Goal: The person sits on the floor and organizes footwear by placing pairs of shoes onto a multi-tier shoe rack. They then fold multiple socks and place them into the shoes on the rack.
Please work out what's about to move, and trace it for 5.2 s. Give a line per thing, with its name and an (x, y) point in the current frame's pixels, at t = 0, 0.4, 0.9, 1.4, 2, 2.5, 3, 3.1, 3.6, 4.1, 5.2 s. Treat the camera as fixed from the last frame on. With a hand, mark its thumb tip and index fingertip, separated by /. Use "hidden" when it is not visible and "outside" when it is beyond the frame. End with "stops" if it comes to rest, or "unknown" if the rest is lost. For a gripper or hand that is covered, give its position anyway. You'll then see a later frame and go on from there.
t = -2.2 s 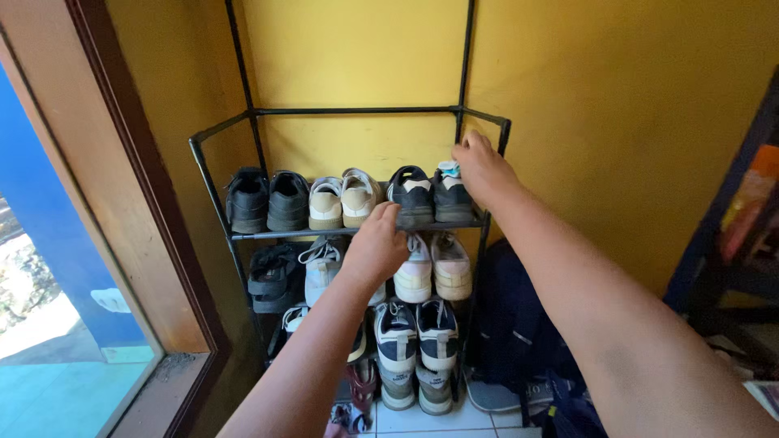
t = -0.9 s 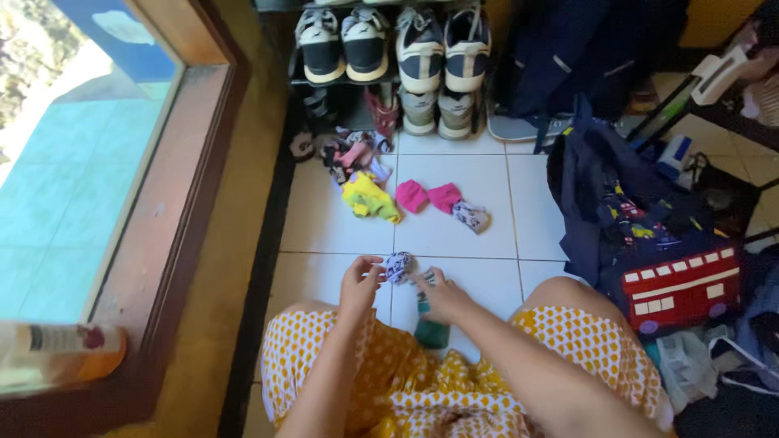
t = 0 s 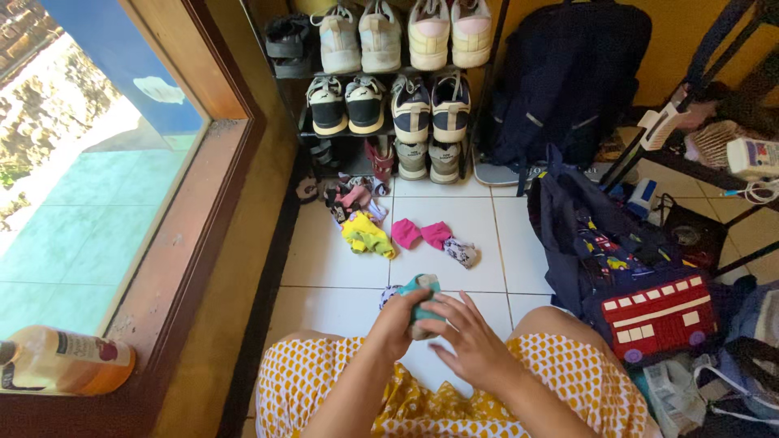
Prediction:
teal and white sock: (422, 303) (424, 296) (419, 289) (432, 290) (439, 284) (441, 278) (433, 268) (434, 249) outside outside hidden
leopard print sock: (461, 252) (461, 252) (461, 252) (461, 252) (461, 252) (461, 252) hidden hidden hidden hidden (427, 282)
left hand: (424, 290)/(434, 292) (424, 291)/(434, 281) (405, 270)/(431, 275) (416, 271)/(445, 271) (425, 272)/(447, 277) (444, 297)/(442, 261) (431, 260)/(434, 250) (432, 241)/(436, 236) (406, 27)/(384, 5) (377, 29)/(358, 9) (404, 280)/(399, 267)
right hand: (431, 349)/(422, 318) (434, 312)/(435, 295) (433, 318)/(420, 301) (433, 306)/(434, 289) (445, 280)/(438, 271) (451, 277)/(454, 261) (440, 294)/(436, 257) (446, 275)/(432, 239) outside outside (428, 292)/(433, 271)

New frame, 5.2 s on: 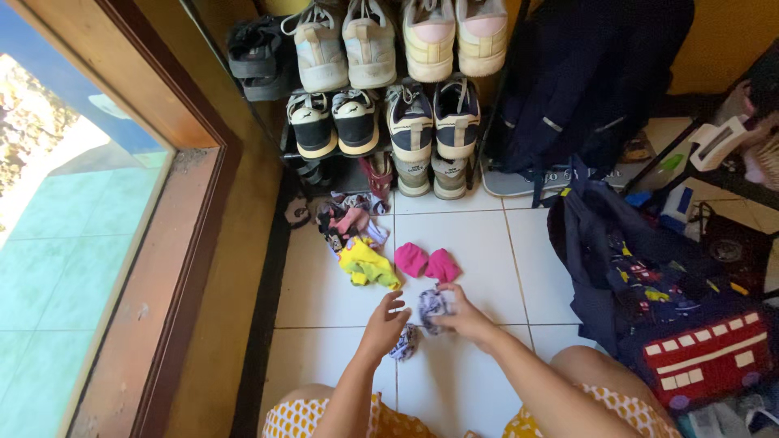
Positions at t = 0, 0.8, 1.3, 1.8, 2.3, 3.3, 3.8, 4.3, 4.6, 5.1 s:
leopard print sock: (433, 309) (431, 354) (473, 356) (441, 370) (474, 361) outside (463, 437) outside outside (454, 393)
left hand: (408, 311)/(401, 294) (414, 332)/(432, 325) (463, 388)/(457, 378) (425, 359)/(429, 325) (400, 366)/(389, 365) (444, 386)/(458, 386) (438, 386)/(433, 376) (444, 389)/(450, 371) (462, 408)/(463, 378) (451, 382)/(447, 356)
right hand: (435, 321)/(438, 294) (455, 341)/(434, 321) (480, 331)/(490, 322) (500, 342)/(483, 335) (523, 311)/(521, 299) (482, 395)/(462, 396) (470, 400)/(457, 375) (490, 423)/(471, 398) (486, 401)/(469, 385) (477, 384)/(460, 346)

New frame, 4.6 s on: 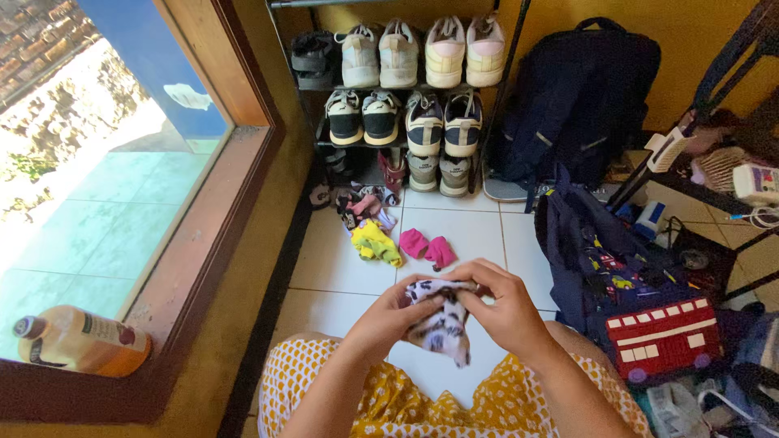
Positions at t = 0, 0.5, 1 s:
leopard print sock: (439, 316) (433, 282) (432, 232)
left hand: (438, 301)/(443, 288) (433, 286)/(432, 268) (440, 240)/(437, 219)
right hand: (457, 294)/(445, 280) (452, 287)/(442, 263) (449, 244)/(446, 230)

